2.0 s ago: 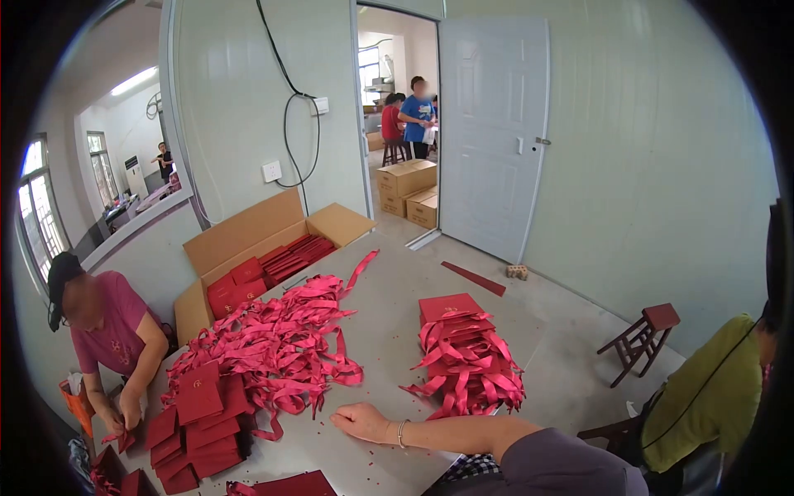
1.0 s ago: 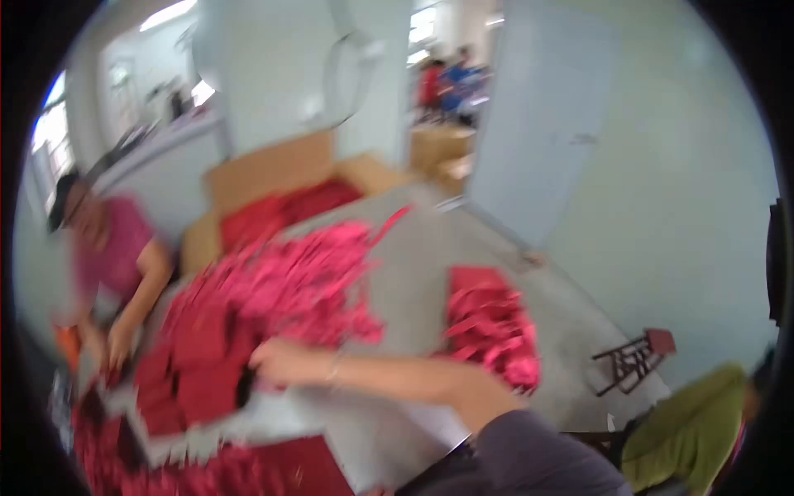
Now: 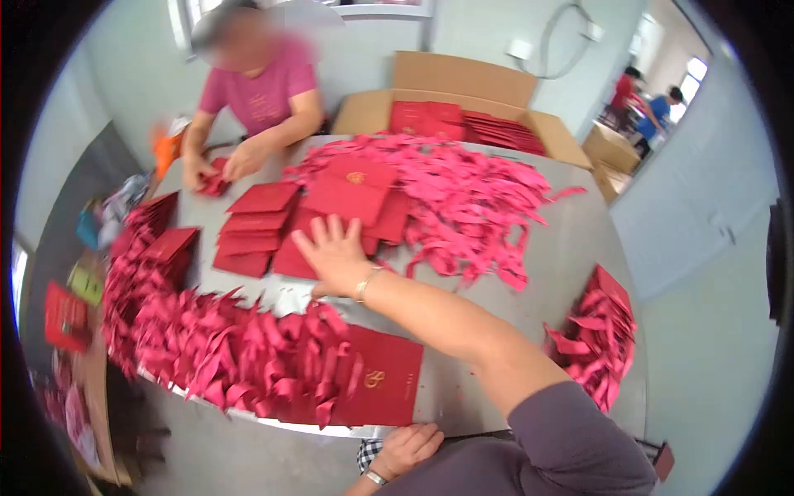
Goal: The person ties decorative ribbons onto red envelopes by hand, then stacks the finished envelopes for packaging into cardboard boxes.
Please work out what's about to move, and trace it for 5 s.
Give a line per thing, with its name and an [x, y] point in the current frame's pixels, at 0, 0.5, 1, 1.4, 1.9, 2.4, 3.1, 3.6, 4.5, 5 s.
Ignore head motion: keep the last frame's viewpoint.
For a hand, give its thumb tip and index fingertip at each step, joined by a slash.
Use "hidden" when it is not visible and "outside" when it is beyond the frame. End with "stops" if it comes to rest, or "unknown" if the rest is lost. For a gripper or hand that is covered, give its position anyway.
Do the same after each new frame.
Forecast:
large stack of flat red envelopes: [341, 211] [341, 211] [367, 183] [438, 282] [440, 279] [409, 275] stops
small stack of flat red envelopes: hidden hidden hidden [367, 197] [367, 197] [367, 197] [366, 188] [369, 193] [360, 135] [426, 256]
left hand: [429, 444]/[441, 433] [434, 445]/[443, 438] [430, 445]/[438, 439] [423, 450]/[432, 449] [436, 410]/[434, 393] [420, 406]/[420, 385] [424, 421]/[427, 409] stops
right hand: [317, 298]/[300, 232] [316, 262]/[300, 233] [374, 222]/[344, 199] [456, 328]/[427, 320] [434, 325]/[409, 307] [401, 316]/[390, 277] [359, 237]/[346, 204] [350, 232]/[345, 210] [388, 145]/[383, 104] [443, 313]/[444, 285]

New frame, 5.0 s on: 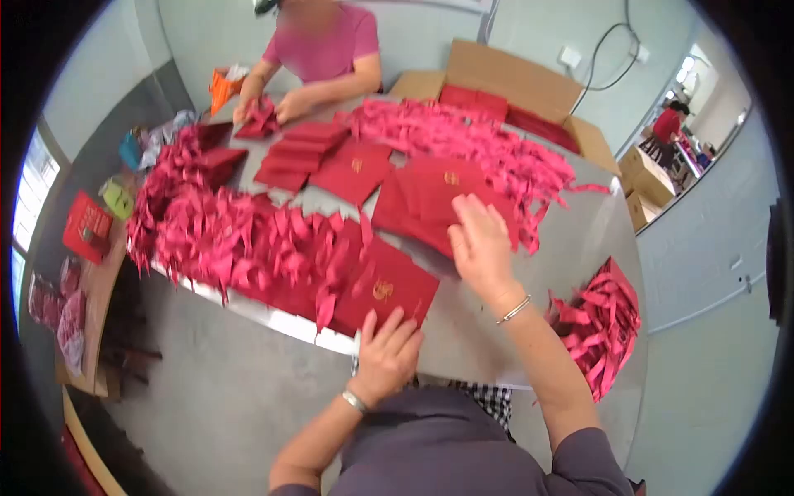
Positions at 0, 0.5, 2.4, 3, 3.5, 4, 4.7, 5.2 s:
left hand: [413, 346]/[418, 336] [363, 439]/[368, 435] unknown
right hand: [453, 229]/[458, 202] [446, 319]/[457, 287] unknown

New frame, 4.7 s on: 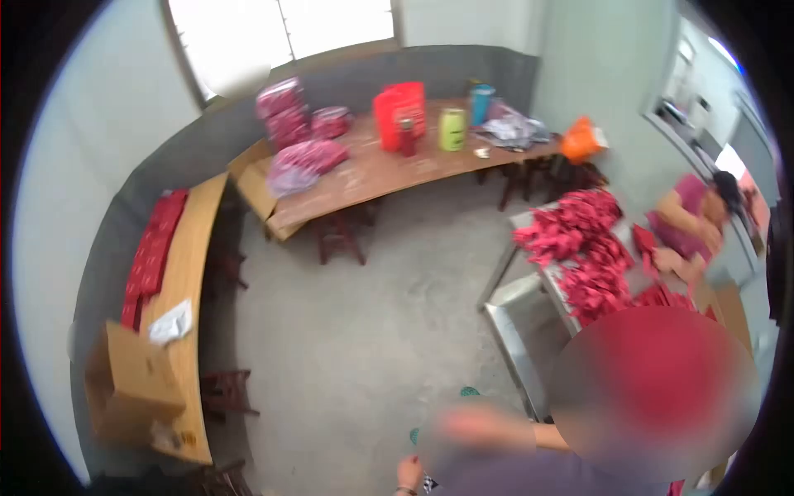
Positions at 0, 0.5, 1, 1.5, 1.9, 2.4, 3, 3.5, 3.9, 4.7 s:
bundle of red envelopes with ribbons: [651, 392] [651, 392] [651, 392] [651, 392] [651, 392] [663, 386] [661, 375] [676, 376] [673, 414] [683, 366]
left hand: [419, 459]/[419, 459] [437, 378]/[437, 375] [500, 365]/[502, 364] [582, 406]/[582, 404] [611, 421]/[608, 412] [635, 416]/[629, 405] [639, 413]/[623, 377] [661, 424]/[656, 373] [656, 409]/[650, 386] [656, 376]/[653, 363]
right hand: [449, 430]/[440, 422] [515, 364]/[508, 355] [569, 407]/[569, 403] [638, 447]/[650, 447] [655, 409]/[668, 409] [648, 395]/[661, 376] [647, 399]/[653, 378] [665, 407]/[666, 393] [670, 426]/[665, 418] [662, 389]/[676, 375]

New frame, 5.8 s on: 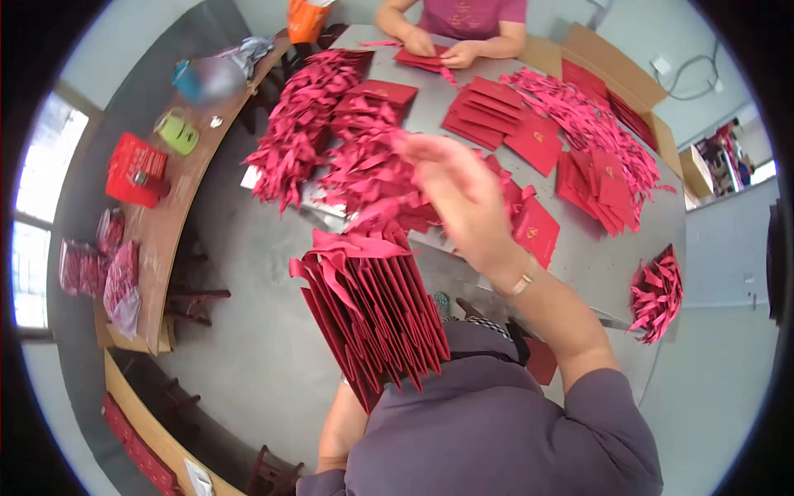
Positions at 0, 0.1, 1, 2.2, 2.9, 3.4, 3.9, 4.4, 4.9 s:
bundle of red envelopes with ribbons: hidden hidden hidden [245, 395] [316, 334] [397, 311] [435, 292] [423, 301] [564, 238]
single red envelope with ribbon: [531, 231] [531, 231] [531, 231] [531, 231] [531, 231] [527, 237] [517, 268] [446, 315] hidden
right hand: [412, 179]/[398, 154] [399, 247]/[390, 210] [293, 394]/[259, 401] [274, 430]/[246, 414] [417, 311]/[411, 287] [543, 239]/[557, 206] [540, 254]/[530, 237] [465, 306]/[455, 238] [577, 284]/[589, 229]

